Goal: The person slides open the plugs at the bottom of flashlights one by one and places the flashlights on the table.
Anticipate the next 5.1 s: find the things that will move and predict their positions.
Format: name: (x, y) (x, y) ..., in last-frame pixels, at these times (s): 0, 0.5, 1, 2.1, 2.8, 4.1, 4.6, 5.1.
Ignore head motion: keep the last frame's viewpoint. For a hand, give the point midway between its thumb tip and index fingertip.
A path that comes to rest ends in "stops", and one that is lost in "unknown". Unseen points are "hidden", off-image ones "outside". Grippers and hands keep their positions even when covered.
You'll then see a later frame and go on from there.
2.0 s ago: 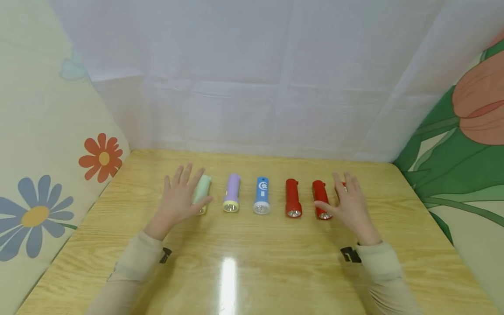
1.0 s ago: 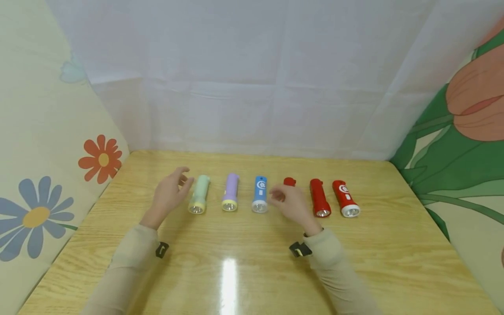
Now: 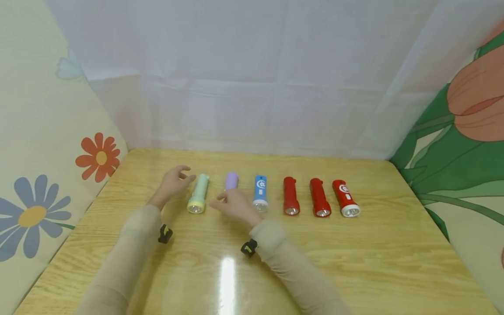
left hand: (192, 172) (195, 173) (202, 177) (196, 174) (189, 171) (182, 177) (184, 180) (184, 185)
right hand: (213, 203) (200, 207) (195, 206) (194, 205) (193, 209) stops

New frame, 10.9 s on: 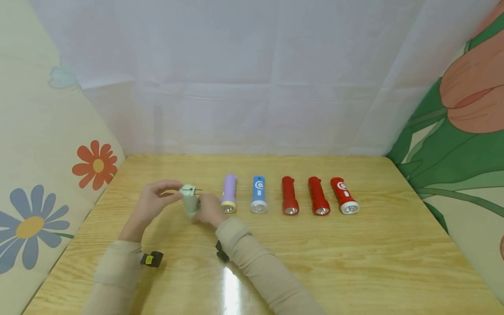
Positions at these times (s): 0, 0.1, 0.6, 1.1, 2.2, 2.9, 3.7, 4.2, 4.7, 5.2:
mint green flashlight: (190, 201) (190, 201) (191, 200) (191, 199) (190, 198) (192, 195) (194, 192) stops
left hand: (183, 191) (183, 191) (183, 191) (183, 185) (184, 182) (187, 179) (193, 176) (194, 178) stops

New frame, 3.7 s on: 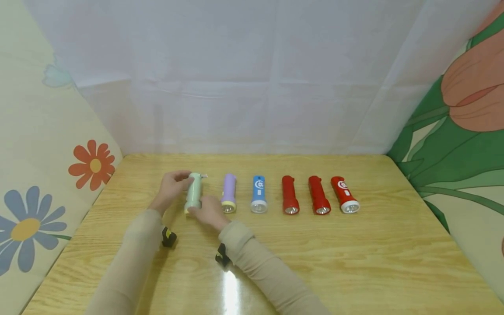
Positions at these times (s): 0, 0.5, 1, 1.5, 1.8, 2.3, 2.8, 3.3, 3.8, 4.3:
mint green flashlight: (194, 192) (194, 194) (196, 193) (197, 193) (199, 194) (200, 201) stops
left hand: (192, 176) (193, 178) (195, 179) (195, 179) (195, 179) (192, 176) (190, 179) (193, 186) (202, 184) (213, 176)
right hand: (192, 210) (192, 209) (193, 208) (194, 207) (195, 209) (201, 205) (209, 212) (227, 216) (234, 213) (232, 207)

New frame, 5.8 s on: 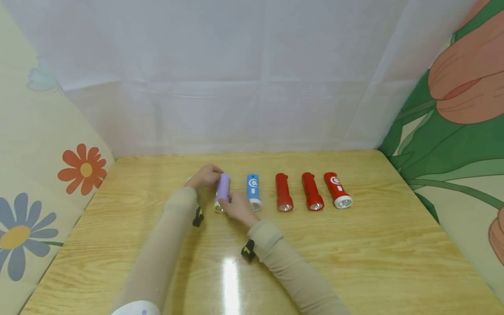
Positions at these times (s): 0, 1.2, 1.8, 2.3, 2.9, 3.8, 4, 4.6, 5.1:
left hand: (222, 177) (219, 168) (215, 168) (215, 169) (213, 172) (214, 183) stops

